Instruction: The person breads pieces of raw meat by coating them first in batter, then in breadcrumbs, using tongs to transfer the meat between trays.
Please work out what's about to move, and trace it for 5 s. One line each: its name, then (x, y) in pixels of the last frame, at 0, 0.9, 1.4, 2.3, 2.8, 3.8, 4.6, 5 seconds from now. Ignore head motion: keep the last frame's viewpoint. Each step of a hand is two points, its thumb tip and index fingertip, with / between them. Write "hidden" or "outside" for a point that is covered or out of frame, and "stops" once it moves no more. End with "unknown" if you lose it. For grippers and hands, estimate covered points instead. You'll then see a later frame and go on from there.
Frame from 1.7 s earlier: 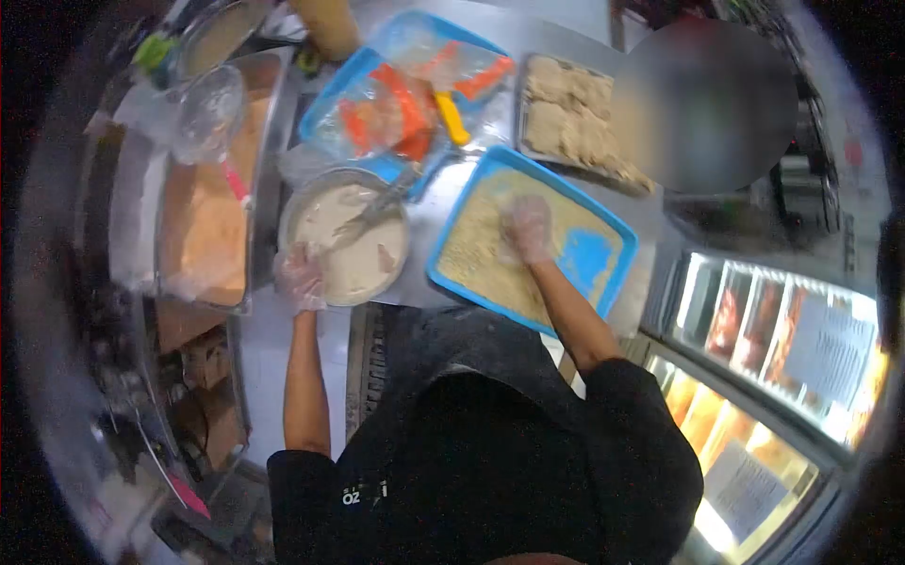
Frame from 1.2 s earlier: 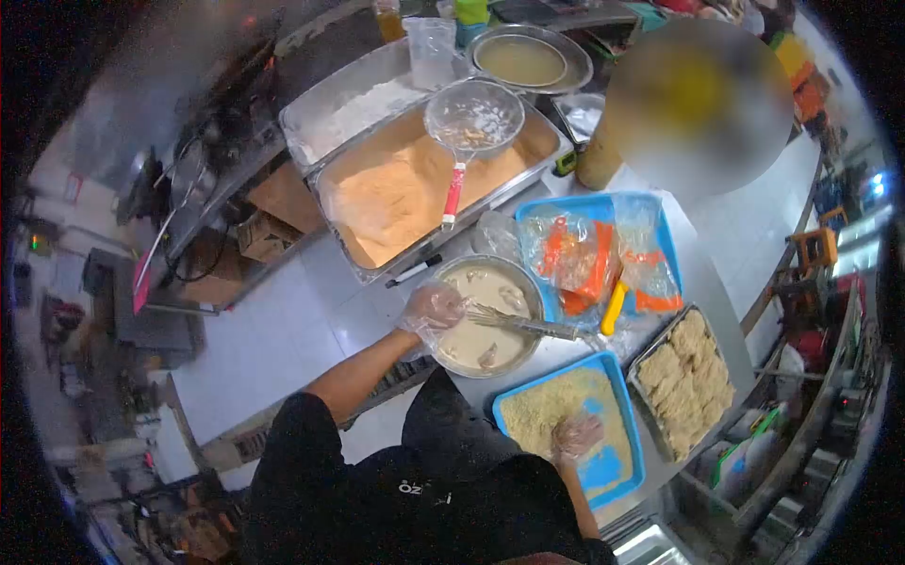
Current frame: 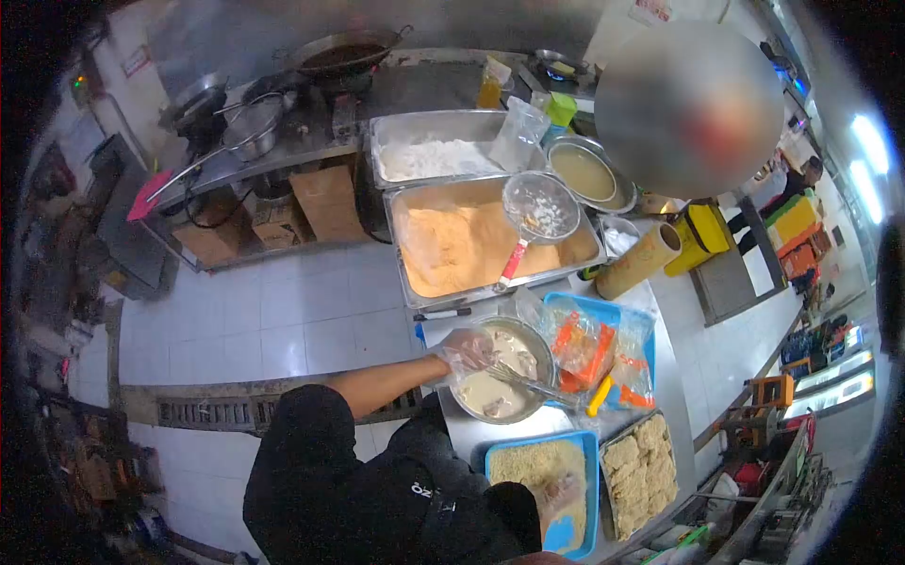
breaded meat piece: hidden (534, 492) (524, 490) (672, 502) (672, 494) hidden hidden hidden
metal whisk: (529, 383) (529, 383) (529, 383) (529, 383) (529, 383) (524, 391) (510, 399) (514, 395)
left hand: (491, 357)/(482, 355) (484, 347)/(481, 341) (479, 342)/(478, 336) (478, 347)/(478, 340) (466, 338)/(465, 331) (481, 341)/(480, 333) (468, 392)/(463, 372) (475, 384)/(467, 363)
right hand: (550, 468)/(564, 469) (542, 509)/(551, 504) (540, 500)/(545, 493) (687, 508)/(687, 500) (628, 526)/(632, 527) (561, 391)/(564, 383) (567, 411)/(559, 408) (569, 414)/(565, 411)

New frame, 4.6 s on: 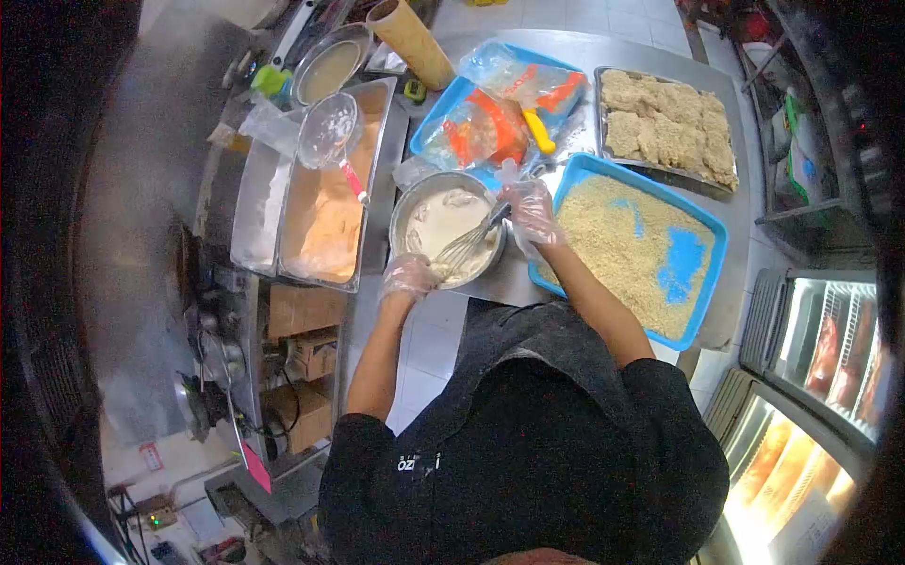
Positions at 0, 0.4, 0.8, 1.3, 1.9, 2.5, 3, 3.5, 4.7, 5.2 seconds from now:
battered meat piece: (436, 270) (428, 265) (415, 243) (416, 229) (417, 224) (411, 226) (417, 229) (415, 234) (418, 237) (417, 224)
metal whisk: (478, 234) (476, 228) (491, 206) (496, 206) (499, 200) (497, 200) (501, 212) (488, 208) (494, 212) (488, 207)
left hand: (442, 277)/(424, 271) (440, 266)/(421, 263) (407, 240)/(407, 242) (409, 230)/(415, 227) (426, 232)/(423, 229) (395, 233)/(405, 232) (408, 235)/(409, 230) (406, 234)/(411, 237) (410, 240)/(413, 236) (421, 228)/(422, 229)
right hand: (504, 185)/(503, 191) (511, 184)/(512, 185) (549, 166)/(547, 170) (545, 175)/(539, 168) (561, 167)/(555, 162) (548, 181)/(556, 167) (522, 204)/(522, 183) (510, 199)/(519, 182) (506, 212)/(509, 201) (516, 195)/(530, 181)

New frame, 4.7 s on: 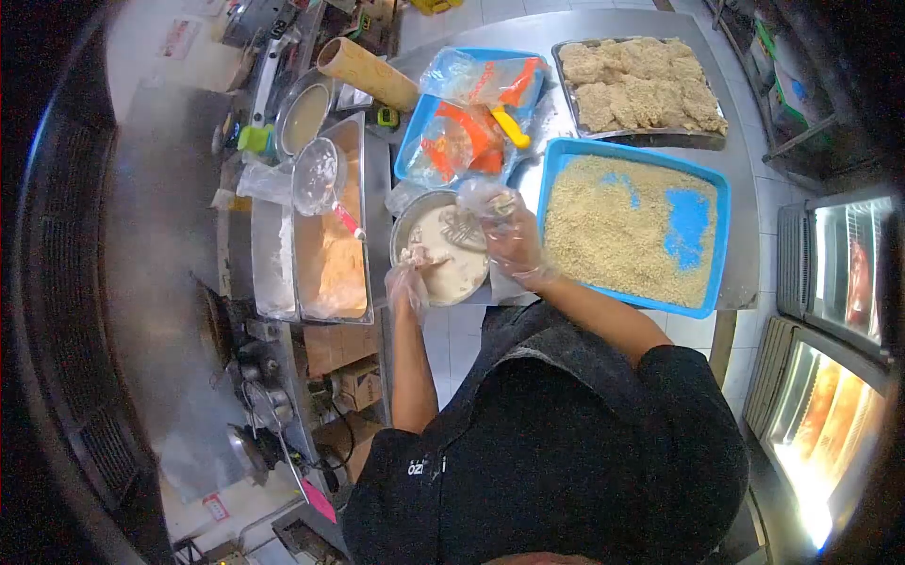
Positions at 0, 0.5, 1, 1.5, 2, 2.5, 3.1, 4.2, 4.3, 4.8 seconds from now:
battered meat piece: (419, 260) (411, 250) (410, 248) (405, 254) (398, 252) (396, 249) (388, 247) (382, 250) (386, 249) (396, 260)
metal whisk: (477, 222) (470, 217) (474, 219) (481, 210) (487, 187) (487, 213) (470, 222) (479, 215) (476, 220) (468, 218)
left hand: (412, 264)/(414, 260) (414, 252)/(417, 253) (419, 248)/(416, 247) (410, 251)/(412, 241) (398, 253)/(399, 243) (386, 251)/(381, 248) (385, 251)/(381, 244) (370, 257)/(367, 247) (371, 256)/(370, 246) (379, 259)/(379, 249)
right hand: (477, 223)/(478, 212) (485, 203)/(496, 186) (490, 200)/(499, 185) (507, 186)/(513, 169) (521, 170)/(524, 156) (502, 193)/(509, 177) (486, 189)/(490, 170) (489, 188)/(490, 176) (487, 187)/(492, 177) (744, 239)/(740, 225)

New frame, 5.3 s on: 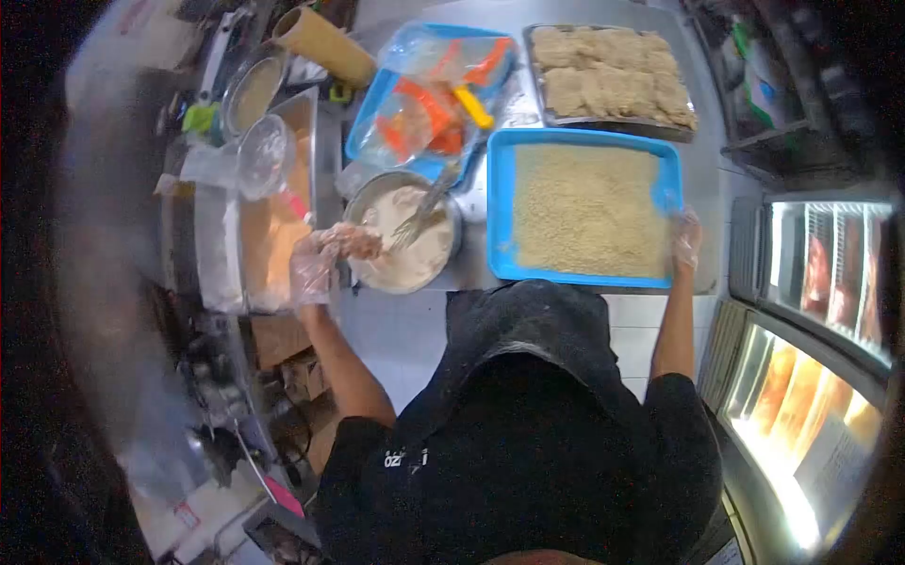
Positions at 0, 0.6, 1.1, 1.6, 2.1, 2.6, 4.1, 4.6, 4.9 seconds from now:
battered meat piece: (352, 242) (378, 210) (399, 178) (569, 200) (569, 200) (569, 200) hidden hidden hidden
left hand: (334, 246)/(331, 235) (360, 220)/(358, 209) (383, 191)/(381, 174) (467, 224)/(473, 206) (376, 255)/(363, 249) (383, 251)/(371, 247) (381, 252)/(377, 252) (380, 253)/(372, 248) (380, 254)/(377, 256)
right hand: (675, 215)/(676, 210) (682, 214)/(676, 210) (680, 213)/(672, 206) (655, 219)/(663, 205) (627, 203)/(648, 186) (564, 242)/(594, 205) (548, 184)/(565, 163) (516, 195)/(530, 163) (581, 177)/(592, 160)

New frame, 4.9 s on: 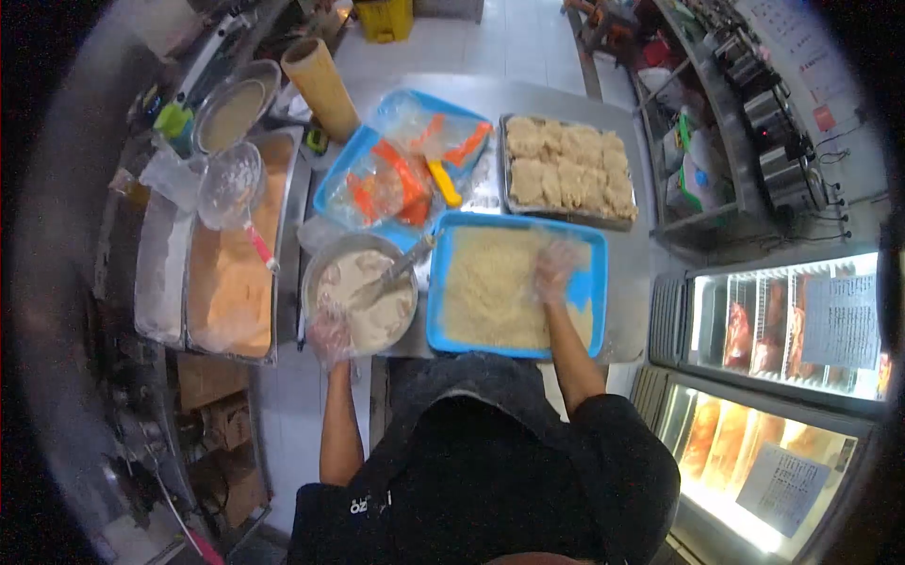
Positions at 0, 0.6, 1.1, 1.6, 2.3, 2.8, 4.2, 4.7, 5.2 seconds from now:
right hand: (530, 259)/(542, 245) (500, 251)/(500, 234) (484, 276)/(493, 248) (519, 265)/(520, 258) (527, 269)/(541, 259) (501, 285)/(513, 264) (483, 271)/(489, 263) (478, 281)/(485, 270) (493, 272)/(499, 255)

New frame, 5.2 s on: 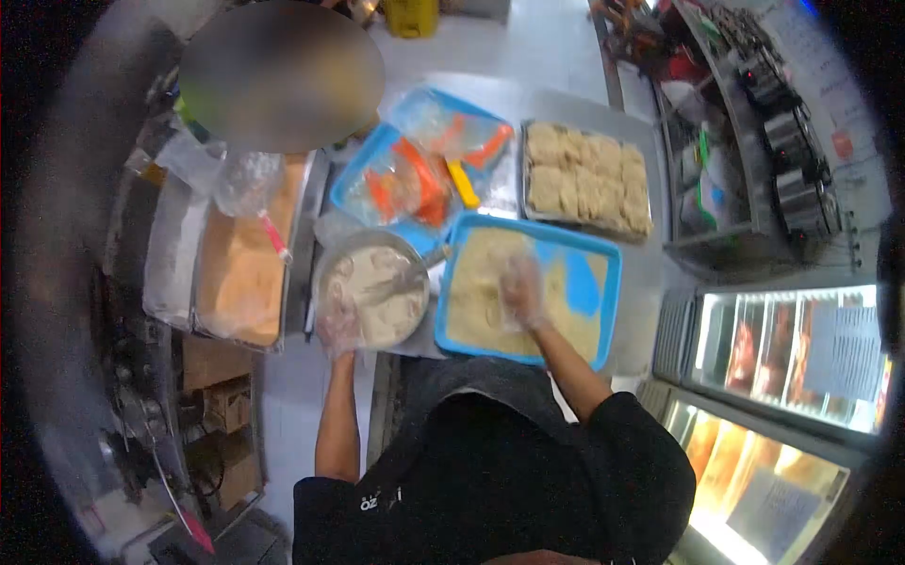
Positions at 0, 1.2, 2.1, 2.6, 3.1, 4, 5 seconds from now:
battered meat piece: hidden (555, 284) (615, 208) (592, 232) hidden hidden hidden
left hand: (355, 310)/(340, 296) (354, 305)/(342, 298) (352, 308)/(345, 303) (333, 307)/(327, 295) (325, 291)/(342, 275) (307, 304)/(312, 293) (305, 300)/(314, 292)
right hand: (506, 277)/(513, 261) (581, 277)/(576, 261) (608, 232)/(620, 215) (357, 283)/(370, 239) (357, 293)/(355, 278) (466, 301)/(477, 286) (404, 255)/(420, 232)

